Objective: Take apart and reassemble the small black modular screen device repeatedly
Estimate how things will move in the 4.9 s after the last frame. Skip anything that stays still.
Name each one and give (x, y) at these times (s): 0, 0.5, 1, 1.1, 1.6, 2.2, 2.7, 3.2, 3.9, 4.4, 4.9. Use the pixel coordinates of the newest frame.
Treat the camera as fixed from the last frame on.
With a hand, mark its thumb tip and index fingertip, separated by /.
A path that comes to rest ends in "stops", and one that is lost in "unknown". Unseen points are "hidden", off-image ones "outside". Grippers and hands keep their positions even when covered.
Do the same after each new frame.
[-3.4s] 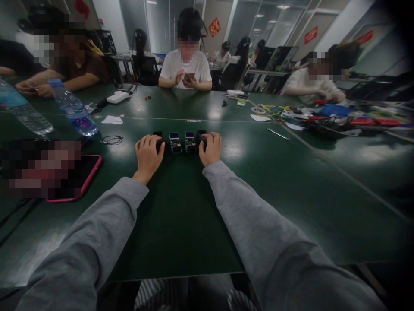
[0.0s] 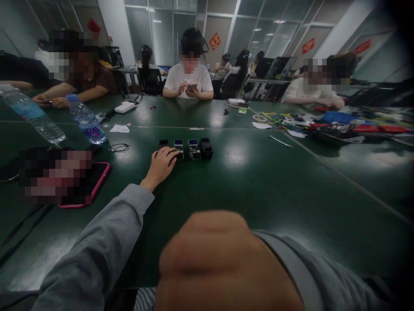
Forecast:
black plastic device shell: (206, 149) (206, 149) (206, 149) (206, 149) (206, 149) (206, 149) (206, 149) (209, 149) (223, 163) (292, 188) (387, 222)
left hand: (174, 158)/(179, 152) (175, 159)/(179, 152) (175, 159)/(179, 152) (175, 158)/(179, 152) (176, 160)/(180, 152) (175, 158)/(179, 151) (160, 149)/(162, 146) stops

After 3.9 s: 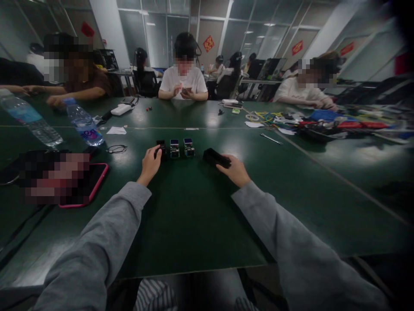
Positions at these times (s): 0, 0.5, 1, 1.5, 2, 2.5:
black plastic device shell: (215, 159) (269, 177) (357, 206) stops

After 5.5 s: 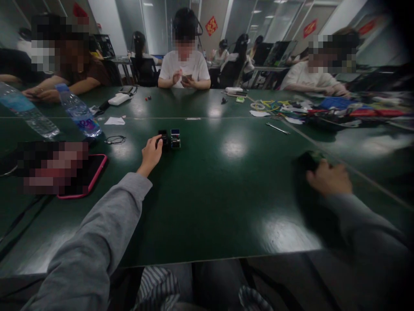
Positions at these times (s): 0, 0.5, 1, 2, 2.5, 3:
black plastic device shell: (163, 139) (165, 140) (164, 139) (172, 146) (171, 148) (185, 157)
green circuit board with small screen: (175, 139) (175, 139) (177, 139) (206, 162) (261, 171) (365, 188)
left hand: (161, 141)/(162, 136) (162, 141)/(163, 137) (162, 140)/(163, 136) (175, 149)/(173, 139) (169, 142)/(167, 135) (173, 151)/(174, 142)

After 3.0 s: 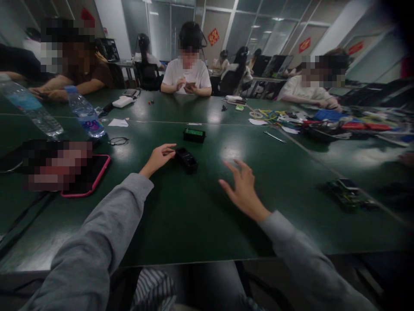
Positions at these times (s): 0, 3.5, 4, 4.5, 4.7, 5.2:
black plastic device shell: (186, 160) hidden (323, 186) (193, 161) (184, 165) (180, 160)
left hand: (175, 153)/(176, 145) (189, 156)/(190, 152) (260, 247)/(264, 220) (186, 150)/(185, 144) (181, 147)/(184, 148) (174, 145)/(175, 144)

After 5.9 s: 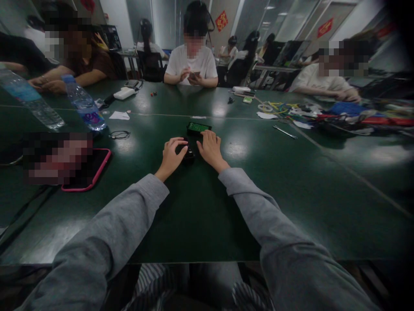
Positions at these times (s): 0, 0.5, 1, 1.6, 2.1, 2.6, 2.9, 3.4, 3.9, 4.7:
black plastic device shell: (185, 151) (187, 151) (186, 150) (188, 150) (186, 149) (186, 149) (184, 146) (185, 144) (168, 133) (168, 139)
green circuit board with small screen: (199, 128) (203, 134) (207, 148) (204, 155) hidden hidden hidden hidden hidden hidden
black plastic device shell: (198, 131) (201, 138) (206, 152) (202, 150) (207, 145) (198, 149) (198, 147) (199, 144) (199, 144) (202, 139)
left hand: (186, 147)/(187, 145) (185, 147)/(187, 145) (185, 146)/(187, 144) (185, 146)/(187, 144) (184, 146)/(175, 135) (183, 145)/(178, 135) (183, 144)/(178, 134) (191, 155)/(193, 143) (175, 142)/(177, 131) (188, 154)/(186, 145)
right hand: (199, 141)/(200, 133) (206, 144)/(210, 130) (208, 161)/(212, 146) (204, 162)/(205, 147) (212, 153)/(211, 141) (196, 160)/(194, 146) (197, 155)/(197, 141) (196, 156)/(197, 138) (195, 156)/(198, 138) (199, 151)/(204, 133)

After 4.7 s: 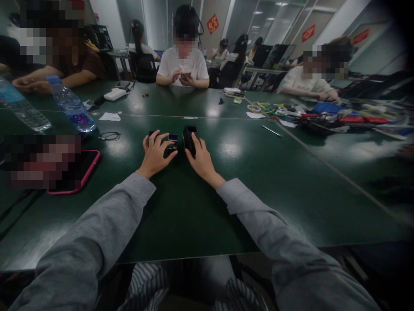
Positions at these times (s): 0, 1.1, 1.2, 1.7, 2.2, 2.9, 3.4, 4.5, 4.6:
black plastic device shell: (190, 138) (200, 141) stops
left hand: (178, 153)/(175, 144) (177, 154)/(177, 145) (177, 154)/(177, 142) (150, 137)/(151, 133) (144, 139)/(143, 136) (147, 137)/(144, 137) (146, 143)/(142, 139) (144, 146)/(141, 139) (144, 146)/(141, 139)
right hand: (188, 150)/(192, 132) (200, 148)/(200, 138) (201, 146)/(203, 136) (188, 152)/(189, 147) stops

